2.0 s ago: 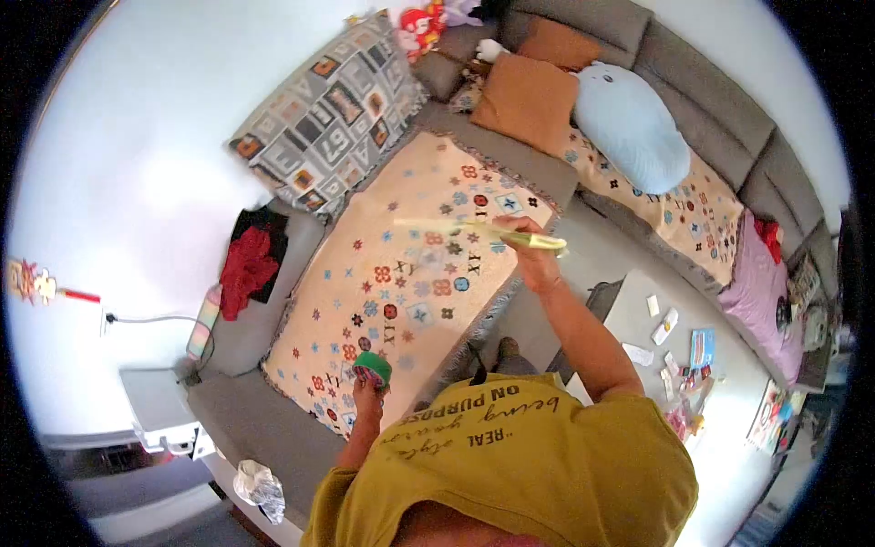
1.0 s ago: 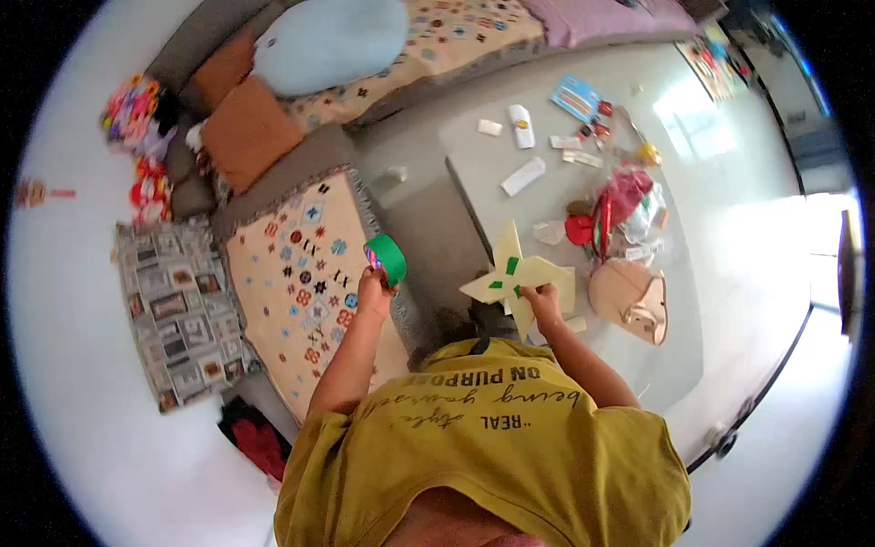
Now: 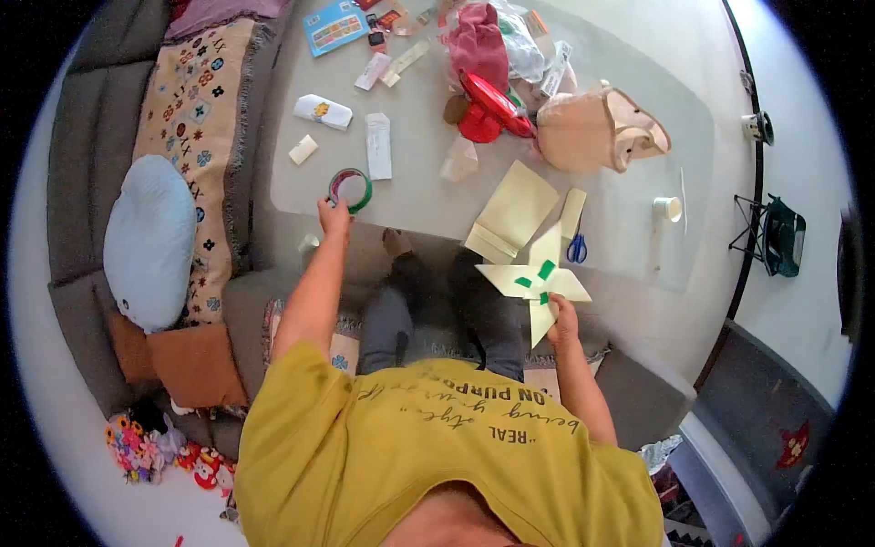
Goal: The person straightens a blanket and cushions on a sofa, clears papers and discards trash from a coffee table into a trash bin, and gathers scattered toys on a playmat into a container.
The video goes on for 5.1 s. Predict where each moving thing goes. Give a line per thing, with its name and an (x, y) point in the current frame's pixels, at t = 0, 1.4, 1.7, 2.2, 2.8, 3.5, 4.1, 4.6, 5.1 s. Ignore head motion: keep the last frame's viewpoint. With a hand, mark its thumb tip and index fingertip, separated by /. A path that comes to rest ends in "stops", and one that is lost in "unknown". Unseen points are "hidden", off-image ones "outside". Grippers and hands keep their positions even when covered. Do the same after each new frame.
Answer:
green tape roll: (350, 190) (356, 184) (356, 184) (356, 184) (356, 184) (356, 184) (418, 241) stops
yellow paper pinwheel: (539, 282) (518, 313) (514, 311) (447, 288) (487, 238) (552, 199) stops
left hand: (343, 201)/(332, 198) (398, 239)/(396, 222) (396, 246)/(398, 228) (392, 272)/(393, 256) (388, 282)/(389, 270) (342, 278)/(342, 268) (330, 278)/(330, 273) (301, 262)/(298, 257) (313, 250)/(307, 234)
right hand: (552, 293)/(548, 286) (516, 337)/(515, 323) (511, 336)/(511, 321) (453, 317)/(449, 306) (480, 285)/(478, 269) (373, 233)/(366, 219) (416, 252)/(422, 246) (336, 241)/(322, 224) (333, 220)/(313, 198)

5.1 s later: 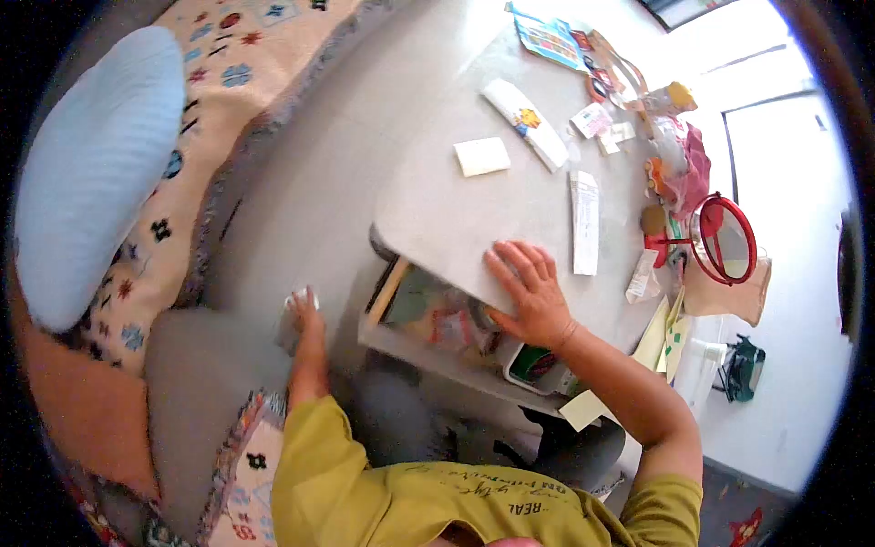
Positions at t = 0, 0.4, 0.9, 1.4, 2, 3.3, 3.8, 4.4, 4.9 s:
white paper cup: (301, 301) (308, 305) (313, 195) (442, 159) (416, 149) (434, 148) stops
white wrapper with cartoon print: (525, 123) (525, 123) (525, 123) (520, 112) (456, 129) (574, 139) (586, 131) (624, 173) (548, 194)
small cream paper card: (481, 156) (481, 156) (481, 156) (481, 156) hidden (597, 132) (608, 131) (646, 151) (579, 200)
small pink-white packet: (591, 120) (591, 120) (591, 120) (591, 120) (591, 120) hidden hidden (637, 125) hidden
small white paper label: (615, 137) (615, 137) (615, 137) (615, 137) (615, 137) (615, 121) (613, 114) hidden hidden
long white receipt: (584, 223) (584, 223) (584, 223) (584, 223) (584, 223) (584, 223) (584, 223) (584, 223) (576, 256)
left hand: (312, 315)/(310, 288) (309, 309)/(305, 300) (341, 224)/(314, 222) (481, 192)/(450, 187) (468, 179)/(437, 170) (474, 178)/(445, 172) stops
right hand: (496, 310)/(494, 255) (499, 311)/(494, 251) (511, 318)/(518, 269) (547, 153)/(552, 131) (509, 172)/(501, 144) (597, 150)/(607, 145) (604, 148)/(617, 144) (637, 167)/(644, 150) (582, 229)/(599, 210)

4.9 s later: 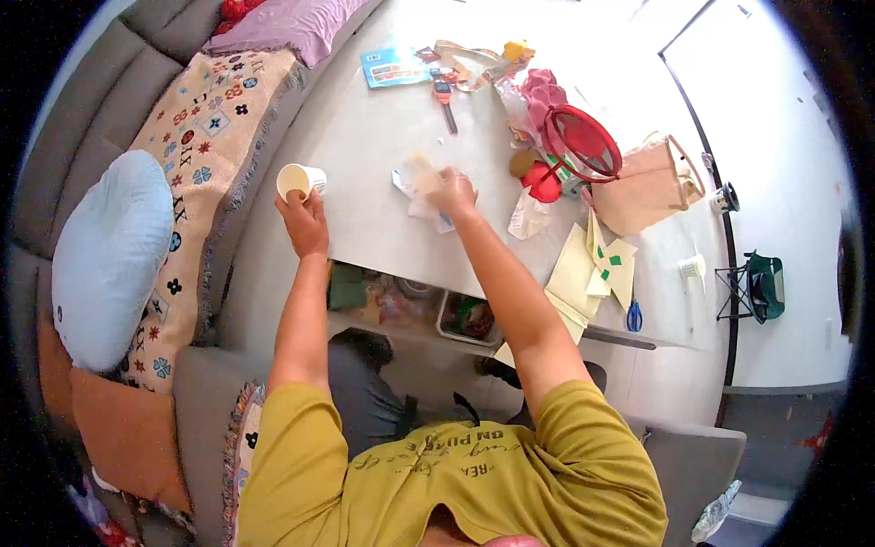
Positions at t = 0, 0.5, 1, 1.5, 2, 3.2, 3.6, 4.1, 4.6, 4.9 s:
white paper cup: (299, 182) (299, 182) (300, 183) (304, 182) (396, 216) (502, 259) (486, 273) stops
white wrapper with cartoon print: (407, 182) (470, 211) (521, 237) hidden hidden hidden hidden hidden hidden hidden
small cream paper card: (425, 175) (441, 162) (530, 207) (492, 188) (543, 236) hidden hidden hidden hidden hidden
long white receipt: (437, 216) (447, 199) (527, 251) hidden hidden hidden hidden hidden hidden hidden
crumpled white wrapper: (528, 216) (528, 216) (518, 197) (487, 214) (519, 252) (517, 248) (492, 268) (491, 276) (475, 244) (470, 246)
left hand: (315, 190)/(304, 192) (316, 190)/(303, 193) (315, 190)/(303, 193) (320, 191)/(308, 193) (405, 235)/(389, 222) (512, 276)/(493, 228) (501, 278)/(498, 252) (491, 272)/(493, 260) (501, 261)/(495, 249) (491, 260)/(484, 250)
right hand: (432, 194)/(443, 175) (440, 189)/(449, 173) (522, 222)/(539, 207) (491, 212)/(503, 198) (533, 267)/(540, 249) (520, 255)/(523, 247) (507, 266)/(511, 264) (512, 277)/(504, 268) (490, 252)/(495, 250) (494, 256)/(496, 254)

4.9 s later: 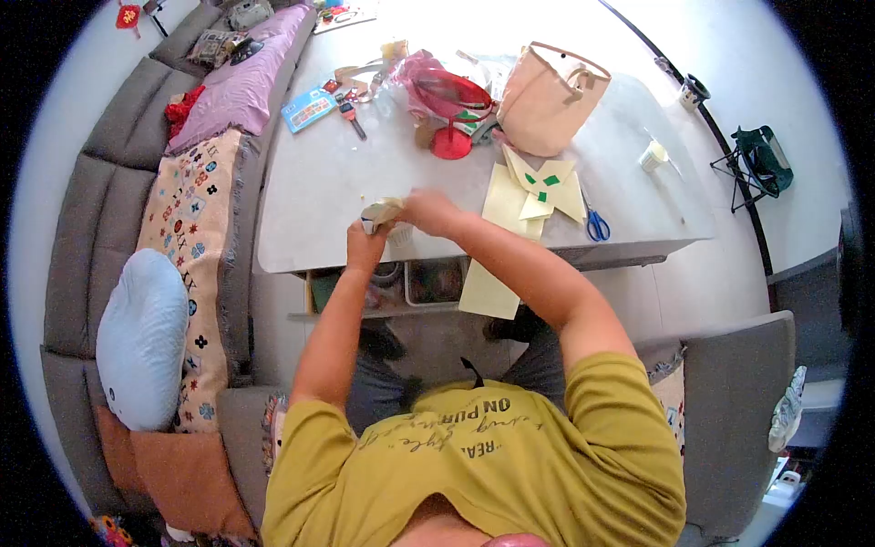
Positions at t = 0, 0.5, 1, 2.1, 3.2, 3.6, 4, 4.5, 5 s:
white paper cup: (392, 228) (392, 227) (390, 226) (393, 222) (350, 252) (331, 293) (326, 316) (323, 324) (330, 319)
blue notebook with yellow pages: (503, 232) (503, 232) (503, 232) (504, 244) (472, 265) (480, 313) (458, 289) (429, 284) (435, 276)
left hand: (392, 219)/(388, 214) (389, 220)/(385, 215) (389, 221)/(380, 208) (398, 223)/(376, 209) (351, 254)/(330, 240) (332, 294)/(310, 283) (327, 318)/(307, 311) (328, 324)/(308, 321) (337, 320)/(315, 317)
right hand: (401, 217)/(407, 215) (406, 218)/(407, 213) (391, 203)/(392, 206) (527, 257)/(534, 258) (498, 249)/(499, 231) (501, 292)/(499, 292) (479, 277)/(474, 267) (448, 270)/(444, 267) (455, 268)/(464, 257)

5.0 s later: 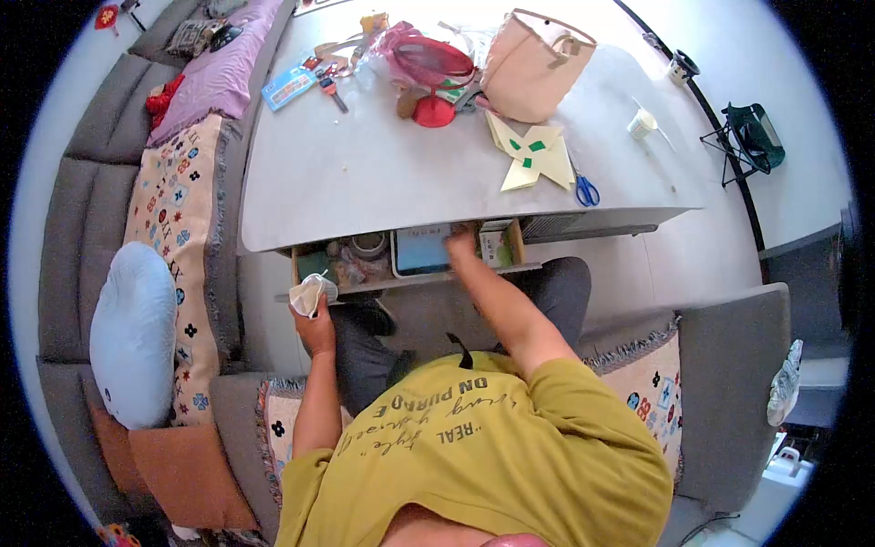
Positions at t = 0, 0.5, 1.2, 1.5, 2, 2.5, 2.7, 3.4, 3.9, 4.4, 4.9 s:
coffee table drawer: (399, 260) (399, 260) (399, 260) (399, 260) (399, 260) (407, 252) (412, 245) (405, 246) stops
white paper cup: (316, 293) (345, 299) (399, 321) (400, 325) (412, 302) (415, 267) (417, 254) (405, 275) (390, 190) (393, 186) (384, 176)
blue-handled scissors: (585, 189) (585, 189) (553, 240) (499, 249) hidden hidden hidden hidden hidden hidden hidden
yellow paper strip: hidden hidden hidden hidden (562, 163) (559, 160) (556, 160) (519, 165) (426, 189) (392, 196) (381, 167)
left hand: (323, 293)/(300, 292) (351, 306)/(337, 295) (405, 332)/(395, 308) (405, 332)/(393, 307) (415, 314)/(411, 294) (419, 277)/(413, 258) (420, 264)/(413, 242) (414, 285)/(404, 262) (398, 195)/(382, 176) (402, 188)/(393, 168) (397, 181)/(387, 162)
right hand: (442, 238)/(451, 227) (550, 198)/(553, 189) (563, 240)/(561, 245) (493, 248)/(506, 248) (453, 257)/(464, 254) (569, 165)/(578, 168) (563, 168)/(572, 173) (538, 175)/(540, 180) (466, 193)/(457, 188) (418, 199)/(412, 188) (398, 163)/(398, 158)

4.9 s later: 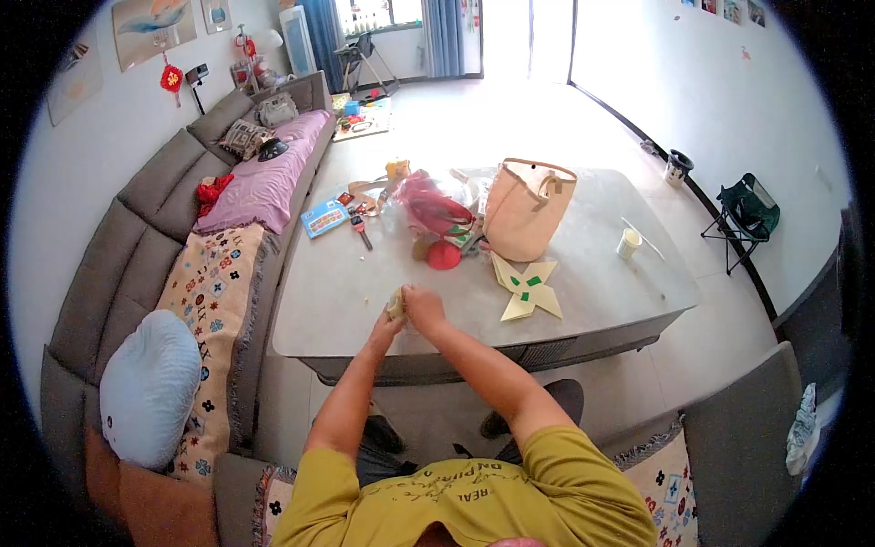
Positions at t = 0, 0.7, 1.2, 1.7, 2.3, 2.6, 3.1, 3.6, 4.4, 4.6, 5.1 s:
white paper cup: (396, 309) (404, 310) (404, 304) (414, 312) (417, 308) (418, 307) (419, 299) (452, 292) (475, 294) stops
white paper cup: (629, 243) (629, 243) (629, 243) (629, 243) (629, 243) (630, 241) (602, 250) (473, 308) (471, 304) stops
yellow paper strip: (396, 301) (414, 301) (404, 296) (401, 299) (394, 302) (391, 302) (402, 299) (434, 284) (455, 290) stops
left hand: (407, 314)/(400, 297) (412, 307)/(408, 301) (414, 307)/(412, 301) (419, 305)/(415, 302) (419, 307)/(415, 298) (419, 305)/(415, 299) (429, 295)/(424, 295) (458, 298)/(457, 290) (480, 296)/(476, 286) stops
right hand: (408, 299)/(408, 295) (416, 302)/(421, 294) (410, 305)/(417, 295) (416, 301)/(424, 297) (631, 271)/(651, 264) (623, 243)/(647, 235) (595, 258)/(611, 240) (475, 322)/(483, 292) (650, 298)/(658, 288) (656, 297)/(662, 289) (634, 264)/(636, 264)

